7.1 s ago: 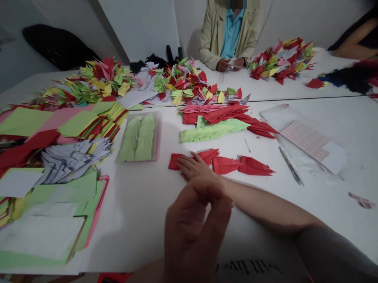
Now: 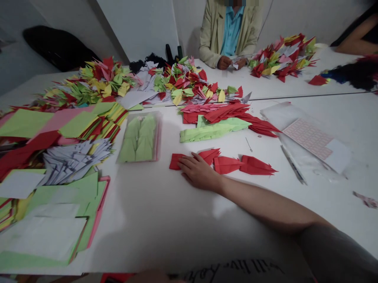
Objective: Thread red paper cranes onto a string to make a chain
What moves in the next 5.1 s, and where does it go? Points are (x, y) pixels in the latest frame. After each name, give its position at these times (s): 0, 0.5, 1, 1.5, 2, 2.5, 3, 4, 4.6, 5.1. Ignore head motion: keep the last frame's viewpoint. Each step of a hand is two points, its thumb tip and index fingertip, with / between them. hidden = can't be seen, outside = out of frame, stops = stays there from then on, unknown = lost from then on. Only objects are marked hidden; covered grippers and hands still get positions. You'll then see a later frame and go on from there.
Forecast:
bunch of folded red paper cranes: (178, 161) (178, 161) (178, 161) (180, 160) (183, 160) (188, 168) (189, 167) (195, 154) (202, 155) (200, 150)
small stack of folded red paper cranes: (209, 156) (209, 156) (209, 156) (209, 156) (212, 153) (211, 164) hidden hidden hidden hidden
right hand: (183, 173)/(178, 165) (183, 173)/(178, 165) (183, 171)/(180, 153) (190, 162)/(182, 157) (192, 161)/(186, 157) (202, 153)/(202, 152) (198, 173)/(197, 166) (217, 151)/(210, 147) (228, 146)/(219, 146) (211, 154)/(210, 153)

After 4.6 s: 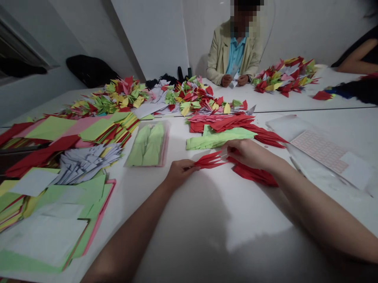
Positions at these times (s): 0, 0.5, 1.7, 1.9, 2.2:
left hand: (199, 167)/(199, 169) (198, 164)/(196, 167) (204, 174)/(201, 178) (203, 173)/(201, 178) (200, 172)/(200, 177)
right hand: (234, 154)/(225, 153) (217, 160)/(216, 159) (212, 168)/(215, 172) (212, 167)/(215, 170) (216, 161)/(216, 164)

